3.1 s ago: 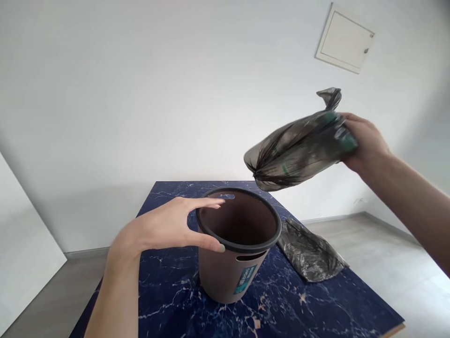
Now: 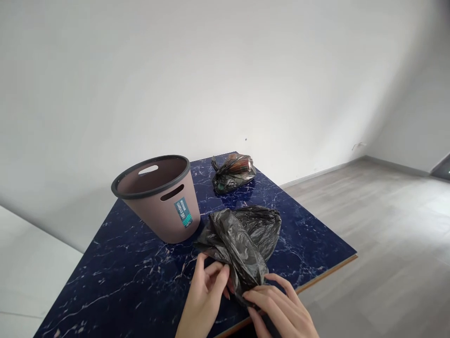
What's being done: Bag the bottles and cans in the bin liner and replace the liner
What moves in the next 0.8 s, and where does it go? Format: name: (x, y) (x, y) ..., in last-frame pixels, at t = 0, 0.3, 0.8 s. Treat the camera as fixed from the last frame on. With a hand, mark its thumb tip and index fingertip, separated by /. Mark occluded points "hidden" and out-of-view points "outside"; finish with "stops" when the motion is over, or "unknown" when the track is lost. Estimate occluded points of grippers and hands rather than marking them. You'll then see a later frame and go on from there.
empty black bin liner: (240, 244) (233, 249) (236, 257)
left hand: (227, 257)/(221, 249) (197, 265)/(198, 258) (220, 282)/(227, 262)
right hand: (255, 304)/(242, 296) (258, 298)/(248, 283) (261, 305)/(249, 283)

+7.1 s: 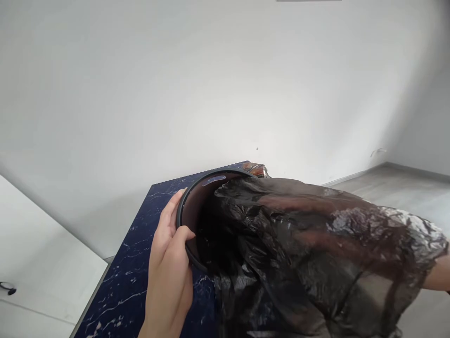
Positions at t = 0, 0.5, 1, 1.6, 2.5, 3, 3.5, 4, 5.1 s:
brown plastic waste bin: (205, 225) (204, 218) (221, 234) (221, 234) (221, 234) (221, 234) (221, 234) (231, 228) (288, 205)
empty black bin liner: hidden (264, 232) (248, 203) (224, 203) (220, 214) (218, 206) (219, 210) (231, 206) (304, 186)
left hand: (192, 226)/(182, 190) (189, 208)/(183, 186) (183, 199)/(170, 184) (178, 194)/(187, 211) (178, 185)/(175, 188) (195, 179)/(190, 185) (188, 203)/(184, 180) (216, 255)/(210, 214) (210, 239)/(210, 225)

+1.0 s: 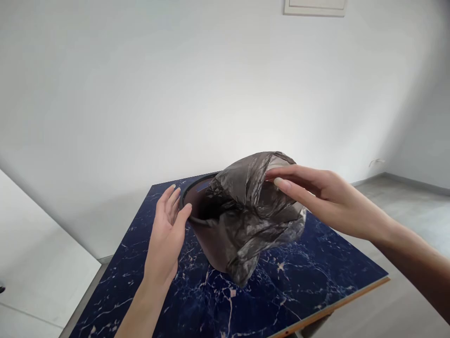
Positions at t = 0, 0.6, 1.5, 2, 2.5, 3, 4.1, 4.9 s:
brown plastic waste bin: (217, 233) (217, 233) (217, 233) (217, 233) (217, 233) (234, 231) (291, 211) (291, 211)
empty black bin liner: (253, 207) (230, 205) (223, 216) (221, 208) (223, 213) (234, 209) (307, 193) (307, 193)
left hand: (189, 200)/(176, 185) (187, 194)/(196, 212) (184, 186)/(180, 188) (200, 180)/(193, 186) (193, 204)/(188, 181) (217, 258)/(212, 216) (212, 242)/(211, 227) (210, 240)/(212, 227)
right hand: (277, 184)/(261, 176) (260, 178)/(248, 179) (251, 178)/(253, 181) (240, 171)/(244, 174) (245, 193)/(237, 176) (246, 225)/(252, 220) (237, 229)/(227, 213) (238, 211)/(239, 200)

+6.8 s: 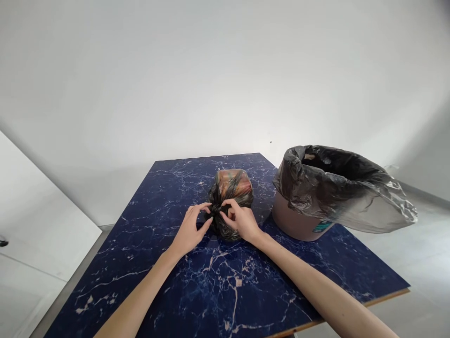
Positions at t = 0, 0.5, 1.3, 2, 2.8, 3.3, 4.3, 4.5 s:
filled black trash bag: (231, 199) (216, 198) (216, 202) (210, 202) (209, 205) (211, 202) (214, 201) (215, 202)
clear plastic bottle with teal cap: hidden hidden hidden hidden (205, 212) (205, 212) (193, 211) (199, 206)
left hand: (210, 217)/(211, 205) (188, 207)/(185, 203) (187, 205)/(190, 200) (181, 212)/(178, 198) (207, 224)/(202, 237) (184, 211)/(183, 222) (193, 211)/(191, 207) (198, 214)/(198, 208)
right hand: (223, 213)/(221, 206) (234, 200)/(236, 201) (231, 207)/(237, 194) (241, 199)/(244, 192) (222, 230)/(221, 232) (224, 213)/(220, 210) (215, 231)/(206, 236) (217, 230)/(200, 228)

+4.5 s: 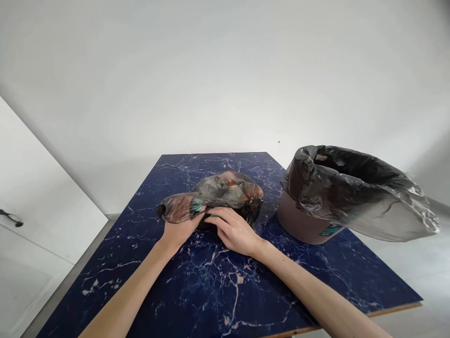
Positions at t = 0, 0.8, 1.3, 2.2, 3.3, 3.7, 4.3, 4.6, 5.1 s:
filled black trash bag: (221, 197) (226, 207) (222, 216) (222, 216) (224, 217) (224, 213) (222, 216) stops
clear plastic bottle with teal cap: (204, 200) (230, 251) (136, 189) (131, 191) stops
clear plastic bottle with teal cap: hidden hidden (233, 220) (229, 216) (237, 202) (260, 223) (221, 216) (218, 224) (180, 195)
left hand: (203, 208)/(203, 203) (251, 290)/(260, 265) (78, 159)/(101, 155) (145, 180)/(117, 170) (211, 215)/(210, 195) (210, 222)/(214, 201) (194, 198)/(209, 207) (211, 234)/(221, 223) (193, 205)/(192, 194)
right hand: (221, 226)/(204, 222) (234, 205)/(227, 196) (224, 216)/(224, 209) (228, 222)/(229, 215) (249, 194)/(251, 204) (263, 183)/(257, 194) (248, 188)/(233, 187) (240, 194)/(227, 186) (239, 191)/(229, 190)

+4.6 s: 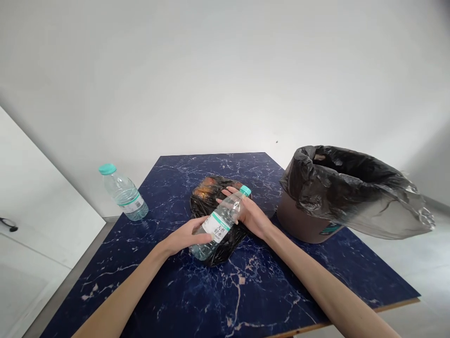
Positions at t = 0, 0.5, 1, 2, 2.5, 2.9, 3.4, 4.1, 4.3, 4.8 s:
filled black trash bag: (217, 210) (217, 210) (217, 210) (217, 210) (217, 210) (222, 218) (222, 220) (221, 217) (221, 215) (225, 213)
clear plastic bottle with teal cap: (219, 224) (180, 196) (159, 192) stops
left hand: (213, 234)/(222, 223) (193, 206)/(192, 195) (180, 198)/(153, 191) (177, 197)/(151, 188) (189, 204)/(177, 191) (190, 208)/(191, 207) (193, 212)/(192, 208) (223, 230)/(217, 220) (214, 219)/(211, 227) (214, 225)/(212, 236)
right hand: (240, 194)/(227, 187) (239, 191)/(229, 190) (235, 195)/(229, 194) (230, 201)/(226, 201) (228, 201)/(225, 202) (228, 202)/(228, 208) (247, 195)/(251, 208) (252, 194)/(242, 196) (250, 195)/(249, 204) (228, 216)/(221, 213)

